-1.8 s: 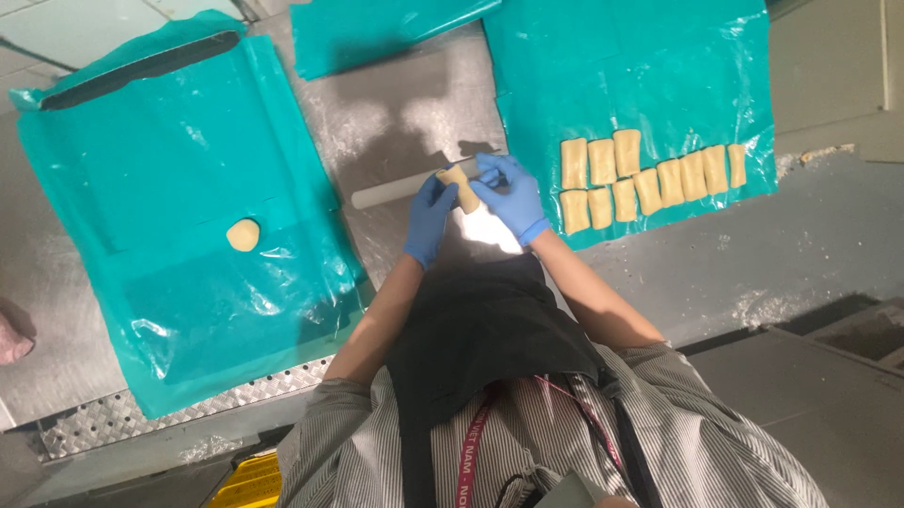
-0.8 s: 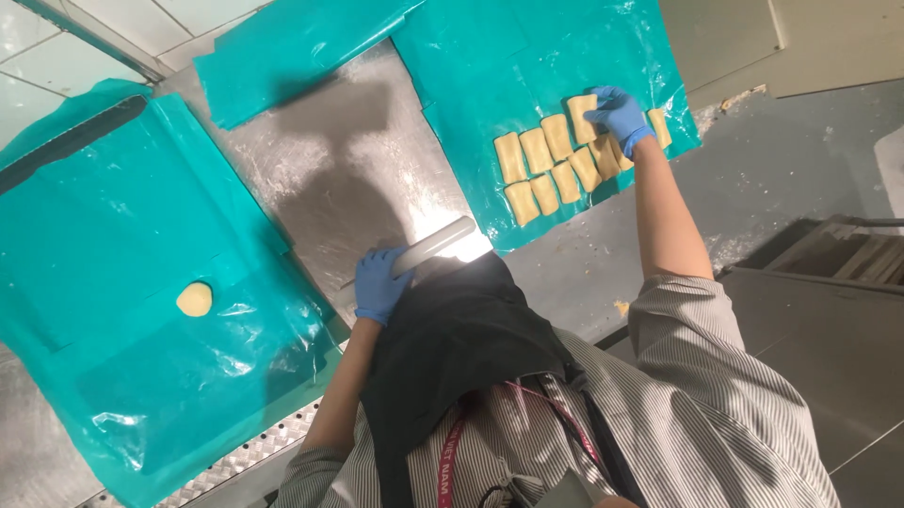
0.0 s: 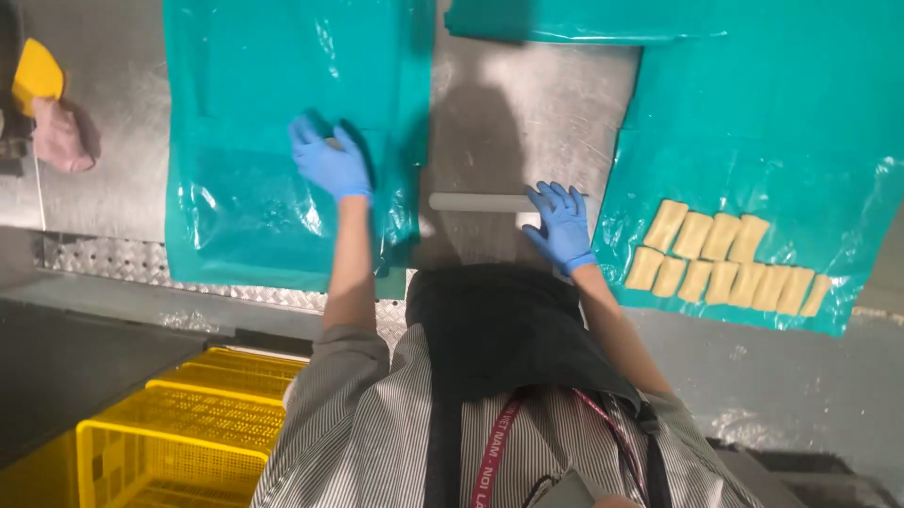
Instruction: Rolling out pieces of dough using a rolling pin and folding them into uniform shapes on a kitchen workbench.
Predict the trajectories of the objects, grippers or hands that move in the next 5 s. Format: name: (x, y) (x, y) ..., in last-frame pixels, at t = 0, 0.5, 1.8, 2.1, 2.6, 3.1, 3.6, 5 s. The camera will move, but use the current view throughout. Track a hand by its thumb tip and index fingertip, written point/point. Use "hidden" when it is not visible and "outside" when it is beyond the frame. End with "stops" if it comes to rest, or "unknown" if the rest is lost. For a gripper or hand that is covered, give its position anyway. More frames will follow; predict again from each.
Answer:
pale dough piece: (332, 144) (305, 159) (499, 192) (498, 193) (506, 191) (506, 191) (508, 167) (510, 186)
white rolling pin: (506, 203) (499, 200) (530, 162) (520, 165) (507, 201) (508, 166) (509, 151) (515, 222)
left hand: (337, 124)/(300, 117) (282, 148)/(286, 146) (487, 200)/(491, 174) (477, 188)/(488, 167) (469, 204)/(485, 177) (486, 152)/(480, 113) (487, 134)/(482, 94) (464, 242)/(474, 217)
right hand: (525, 227)/(528, 191) (521, 214)/(522, 184) (508, 207)/(507, 182) (520, 196)/(513, 181) (532, 216)/(527, 190) (528, 152)/(538, 122) (527, 175)/(519, 146) (535, 241)/(531, 221)

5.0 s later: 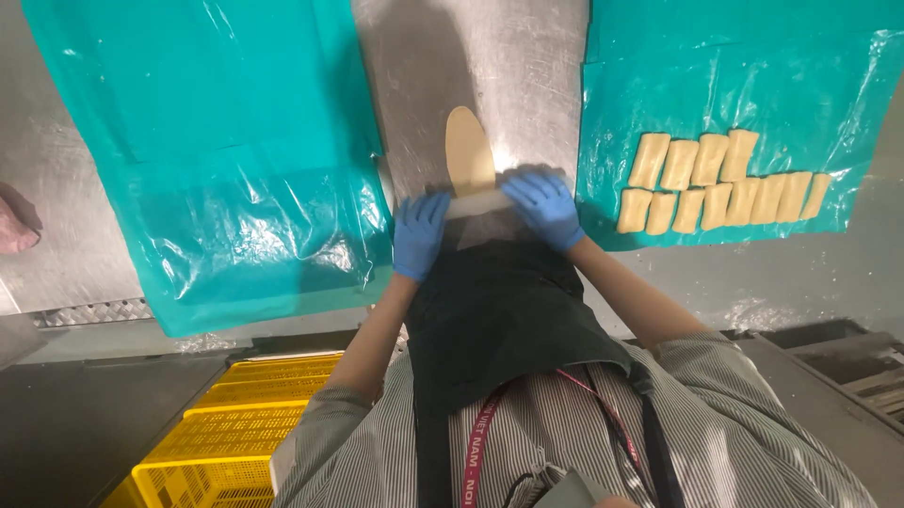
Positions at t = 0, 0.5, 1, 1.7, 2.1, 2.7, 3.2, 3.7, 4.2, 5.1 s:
pale dough piece: (469, 152) (469, 152) (475, 171) (471, 174) (470, 170) (462, 164) (461, 151) (461, 150) (457, 170) (498, 137)
white rolling pin: (480, 202) (462, 82) (449, 92) (449, 92) (449, 92) (449, 92) (449, 92) (449, 92) (449, 92) hidden
left hand: (441, 222)/(444, 193) (426, 62)/(399, 18) (468, 139)/(459, 104) (459, 151)/(456, 123) (459, 171)/(456, 138) (467, 191)/(450, 133) (458, 157)/(436, 113) (459, 159)/(448, 126) (461, 174)/(456, 158) (490, 134)/(485, 123)
right hand: (514, 204)/(505, 184) (483, 40)/(491, 0) (471, 133)/(467, 94) (481, 146)/(466, 115) (476, 170)/(469, 122) (471, 187)/(468, 122) (471, 158)/(466, 113) (466, 158)/(457, 133) (459, 167)/(465, 153) (494, 147)/(497, 119)

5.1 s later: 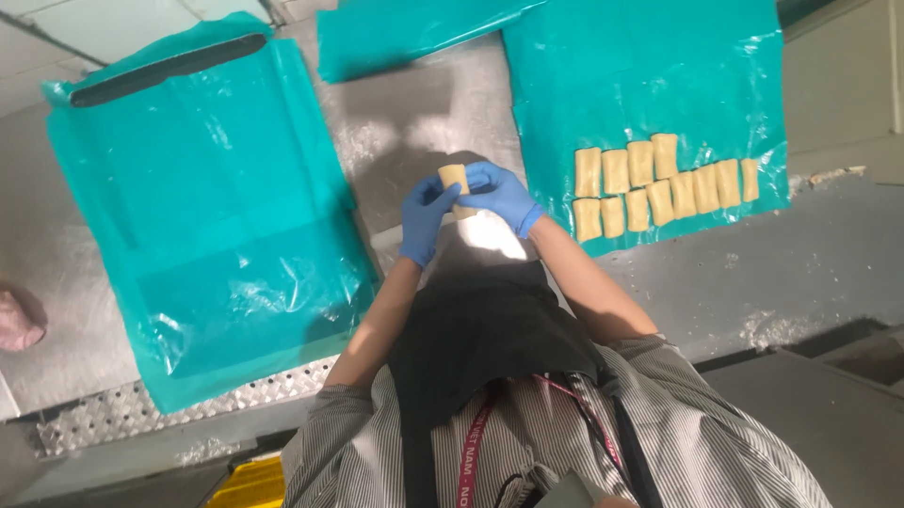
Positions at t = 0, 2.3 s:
left hand: (455, 188)/(450, 179) (386, 230)/(358, 209)
right hand: (459, 197)/(458, 174) (457, 31)/(449, 40)

